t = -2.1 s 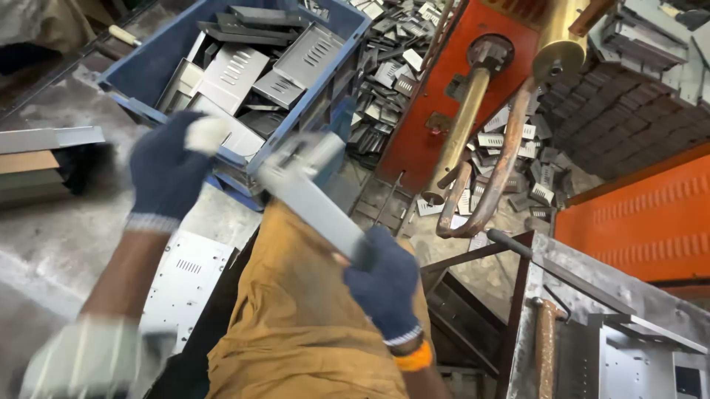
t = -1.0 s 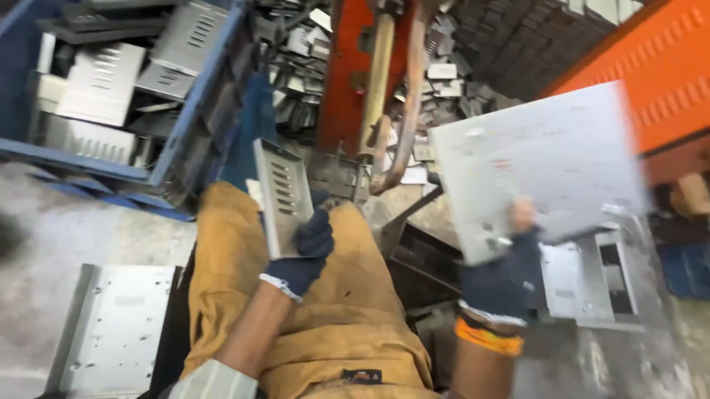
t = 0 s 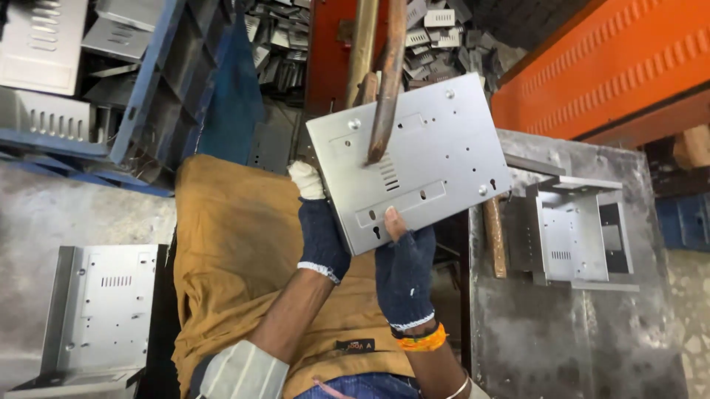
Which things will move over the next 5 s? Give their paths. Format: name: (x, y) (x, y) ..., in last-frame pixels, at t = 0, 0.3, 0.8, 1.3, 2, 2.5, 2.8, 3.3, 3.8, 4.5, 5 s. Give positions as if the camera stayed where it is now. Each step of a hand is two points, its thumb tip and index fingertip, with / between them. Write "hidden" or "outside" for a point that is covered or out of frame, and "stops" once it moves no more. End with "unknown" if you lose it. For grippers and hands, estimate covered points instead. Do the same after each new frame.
perforated sheet-metal chassis: (408, 162) (413, 140) (411, 97) (417, 83) (421, 121) (438, 115) (442, 114) (443, 112) (447, 110) (438, 103) (437, 85)
small louvered metal panel: (327, 194) (328, 176) (327, 115) (327, 106) (371, 184) (398, 200) (403, 203) (398, 195) (407, 195) (406, 192) (390, 184)
left hand: (300, 173)/(347, 170) (350, 206)/(317, 153) (347, 139)/(329, 106) (355, 140)/(318, 97) (326, 143)/(326, 107) (348, 162)/(364, 150) (350, 164)/(361, 153) (345, 169)/(368, 142) (354, 157)/(366, 147) (345, 169)/(359, 156) (369, 180)/(366, 140)
right hand: (389, 214)/(398, 192) (407, 199)/(414, 174) (406, 140)/(406, 129) (401, 155)/(406, 135) (450, 165)/(440, 140) (459, 151)/(456, 130) (457, 153)/(460, 125) (468, 155)/(466, 132) (465, 147)/(464, 120) (462, 141)/(461, 111) (469, 115)/(458, 94)

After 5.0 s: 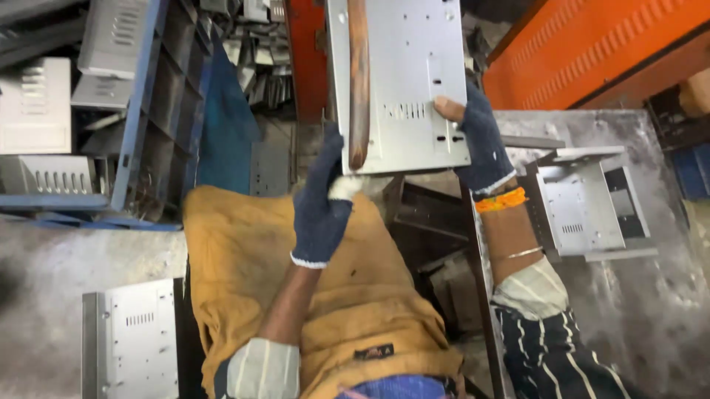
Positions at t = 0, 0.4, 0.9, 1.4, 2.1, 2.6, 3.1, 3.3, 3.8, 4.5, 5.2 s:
perforated sheet-metal chassis: (399, 80) (363, 87) (371, 75) (378, 84) (408, 152) (419, 148) (412, 150) (412, 144) (400, 217) (275, 166) (274, 136)
small louvered metal panel: (372, 186) (359, 183) (360, 176) (348, 171) (331, 164) (337, 155) (332, 160) (333, 144) (319, 211) (200, 91) (209, 57)
left hand: (350, 186)/(339, 147) (309, 186)/(298, 148) (294, 184)/(283, 157) (314, 172)/(295, 142) (353, 189)/(324, 110) (349, 182)/(328, 112) (343, 182)/(327, 125) (346, 172)/(332, 106) (300, 184)/(305, 152) (316, 138)/(287, 144) (327, 135)/(302, 132)
right hand: (437, 103)/(424, 84) (402, 119)/(400, 83) (389, 118)/(391, 82) (414, 117)/(405, 102) (385, 133)/(406, 157) (387, 135)/(406, 156) (381, 145)/(403, 165) (383, 130)/(404, 153) (371, 177)/(393, 199) (360, 197)/(376, 135) (360, 195)/(371, 130)

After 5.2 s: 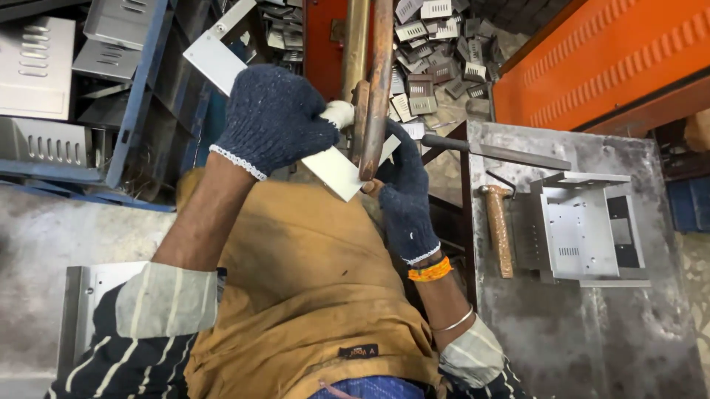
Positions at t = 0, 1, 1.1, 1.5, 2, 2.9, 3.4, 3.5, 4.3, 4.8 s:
perforated sheet-metal chassis: (286, 122) (341, 205) (390, 238) (617, 208) (570, 210) (589, 228) stops
small louvered metal panel: (222, 24) (269, 149) (316, 205) (592, 203) (577, 213) (550, 229) stops
perforated sheet-metal chassis: (94, 290) (94, 290) (94, 290) (94, 290) (94, 290) (150, 288) (309, 237) (306, 235) (454, 140) (398, 164)
small louvered metal panel: (120, 19) (120, 19) (120, 19) (120, 19) (120, 19) (120, 19) (123, 19) (128, 22) (151, 256) (288, 328)
left hand: (338, 125)/(312, 119) (379, 190)/(352, 191) (437, 231)/(402, 242) (535, 266)/(548, 231) (242, 213)/(236, 203) (111, 258)/(92, 225) (138, 85)/(145, 57) (143, 92)/(146, 81) (80, 203)/(110, 185) (288, 272)/(326, 269)
right hand: (366, 193)/(385, 125) (438, 174)/(421, 170) (473, 196)/(452, 192) (600, 204)/(634, 211) (540, 195)/(561, 187) (207, 296)/(172, 253) (340, 266)/(344, 245) (336, 263)/(343, 243) (454, 213)/(458, 189) (418, 194)/(404, 168)

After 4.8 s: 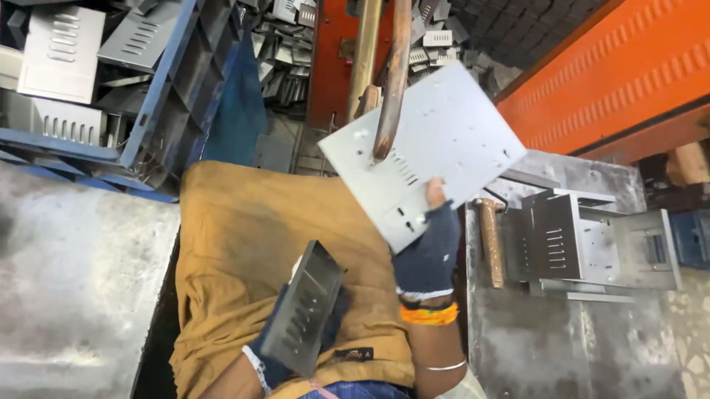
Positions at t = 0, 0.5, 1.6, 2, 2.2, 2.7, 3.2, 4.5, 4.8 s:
perforated sheet-metal chassis: (422, 155) (409, 158) (420, 135) (424, 100) (425, 99) (436, 96) (434, 104) (431, 119) (443, 117)
small louvered metal panel: (302, 310) (282, 190) (325, 167) (339, 117) (343, 116) (349, 110) (350, 118) (396, 203) (405, 200)
left hand: (299, 261)/(336, 261) (254, 164)/(307, 182) (361, 190)/(314, 136) (338, 108)/(361, 89) (331, 98)/(359, 86) (367, 122)/(351, 86) (353, 116)/(364, 90) (348, 165)/(362, 140) (358, 160)/(368, 140)
right hand: (440, 183)/(425, 161) (407, 202)/(410, 179) (409, 194)/(422, 167) (412, 145)/(410, 130) (416, 141)/(409, 127) (421, 136)/(423, 122) (414, 152)/(425, 131) (461, 148)/(454, 129) (460, 148)/(458, 127)

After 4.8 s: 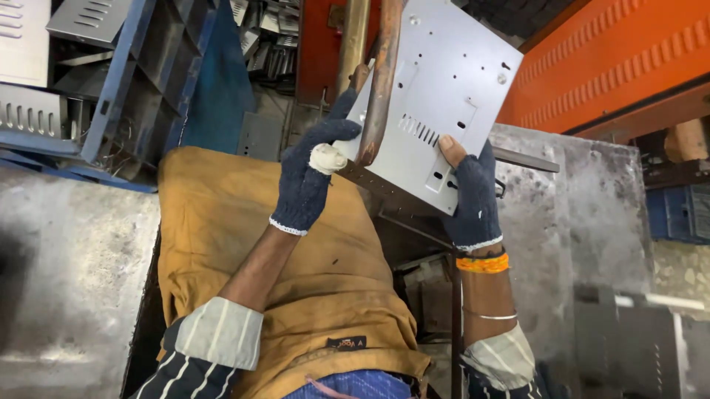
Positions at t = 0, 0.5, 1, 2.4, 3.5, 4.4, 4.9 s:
perforated sheet-metal chassis: (427, 109) (428, 105) (432, 98) (386, 76) (353, 70) (377, 213) (380, 204)
small louvered metal panel: (390, 194) (384, 196) (387, 189) (379, 176) hidden (368, 254) (373, 245)
small brown hammer: (487, 225) (487, 225) (487, 225) (487, 225) (487, 225) (498, 228) (470, 235)
left hand: (338, 154)/(349, 132) (329, 158)/(352, 129) (335, 149)/(342, 131) (355, 178)/(300, 114) (296, 166)/(273, 115) (368, 224)/(371, 218) (365, 200)/(378, 198)
right hand: (447, 141)/(446, 116) (446, 148)/(448, 121) (446, 138)/(451, 111) (426, 98)/(418, 78) (396, 110)/(393, 82) (473, 209)/(497, 200) (446, 228)/(469, 208)

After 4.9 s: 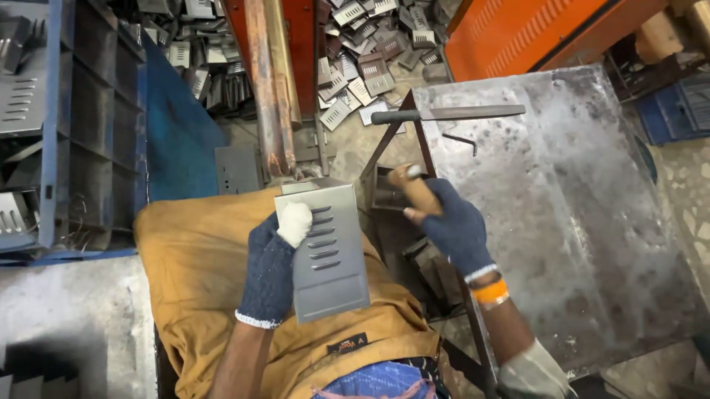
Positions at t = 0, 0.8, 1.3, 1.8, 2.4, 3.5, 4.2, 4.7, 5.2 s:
perforated sheet-metal chassis: (319, 211) (321, 207) (308, 201) (321, 232) (344, 147) (349, 141) (352, 139) (351, 141) (349, 131)
small louvered metal panel: (324, 253) (327, 244) (312, 247) (287, 267) (258, 161) (259, 157) (261, 155) (261, 156) (262, 147)
small brown hammer: (430, 211) (404, 237) (454, 172) (434, 185) (434, 185) (434, 185) (434, 185) (434, 185) hidden
left hand: (299, 212)/(319, 205) (300, 201)/(322, 201) (296, 215)/(304, 210) (275, 249)/(273, 221) (280, 195)/(243, 115) (278, 196)/(252, 119) (279, 187)/(258, 121) (287, 190)/(260, 119) (281, 165)/(260, 114)
right hand: (408, 211)/(426, 184) (401, 219)/(391, 223) (447, 180)/(455, 148) (329, 196)/(347, 211) (312, 125)/(344, 150) (311, 128)/(343, 149) (313, 128)/(339, 147) (310, 128)/(339, 150) (305, 123)/(333, 145)

